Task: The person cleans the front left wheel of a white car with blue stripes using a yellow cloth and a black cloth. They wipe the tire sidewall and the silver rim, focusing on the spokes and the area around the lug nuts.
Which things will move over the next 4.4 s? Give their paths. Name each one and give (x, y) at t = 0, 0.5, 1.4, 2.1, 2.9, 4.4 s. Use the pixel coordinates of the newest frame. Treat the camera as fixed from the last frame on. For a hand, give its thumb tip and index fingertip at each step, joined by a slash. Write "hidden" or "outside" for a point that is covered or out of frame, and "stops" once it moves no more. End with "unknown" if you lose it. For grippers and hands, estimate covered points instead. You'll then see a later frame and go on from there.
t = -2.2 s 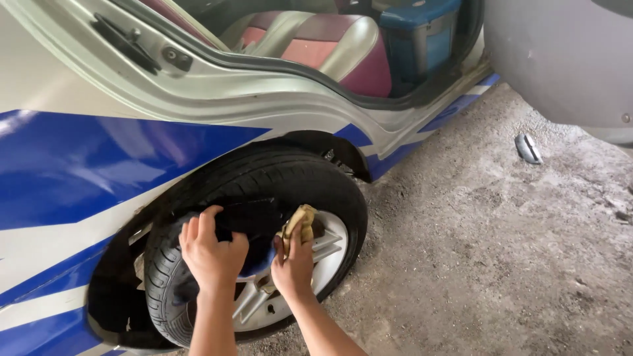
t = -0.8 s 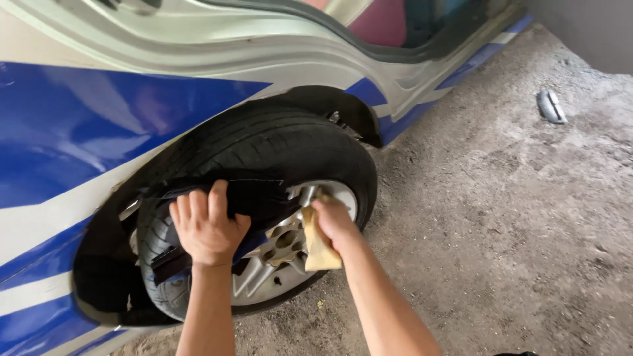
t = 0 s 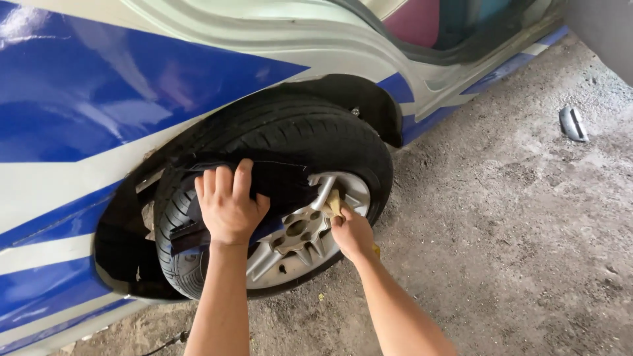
yellow cloth: (335, 205) (337, 206) (346, 200) (362, 209) (363, 202) (349, 220)
right hand: (333, 219)/(333, 219) (331, 216)/(329, 208) (352, 209)/(348, 197) (361, 207)/(368, 209) (358, 195)/(367, 197) (355, 189)/(363, 196)

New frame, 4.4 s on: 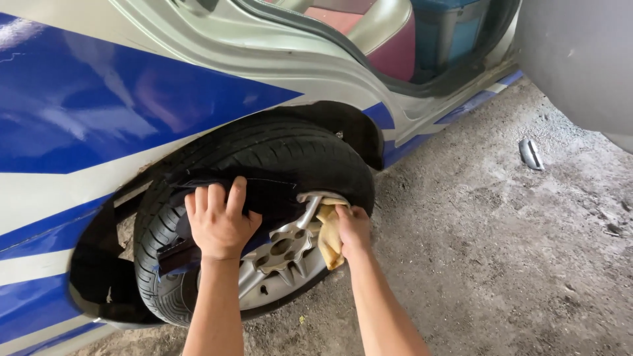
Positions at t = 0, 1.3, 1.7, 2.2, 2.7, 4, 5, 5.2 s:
yellow cloth: (330, 234) (323, 253) (316, 260) (290, 314) (303, 305) (188, 289) (193, 292) (194, 291)
black cloth: (257, 210) (257, 205) (267, 205) (246, 288) (269, 271) (248, 256) (232, 294) (241, 267)
left hand: (236, 203)/(240, 182) (242, 209)/(237, 174) (235, 220)/(232, 194) (222, 265)/(234, 262) (239, 279)/(253, 265) (201, 308)/(175, 256) stops
right hand: (337, 204)/(344, 211) (320, 222)/(324, 224) (281, 233)/(305, 206) (224, 277)/(239, 257) (251, 271)/(272, 238) (248, 269)/(253, 243) (229, 311)/(234, 287) (234, 290)/(243, 268)

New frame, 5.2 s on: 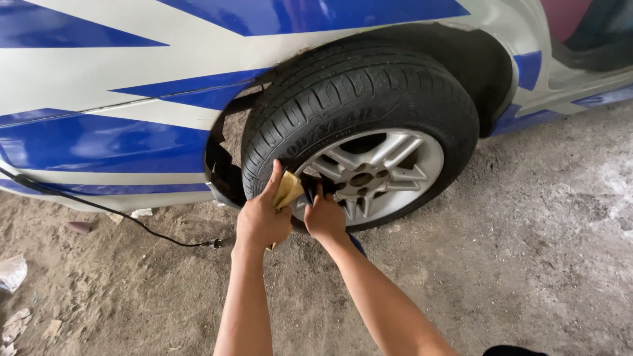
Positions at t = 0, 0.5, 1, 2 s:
black cloth: (316, 191) (352, 230) (335, 201) (306, 211)
right hand: (307, 207)/(317, 193) (305, 218)/(308, 218) (325, 206)/(327, 187) (293, 192)/(290, 185)

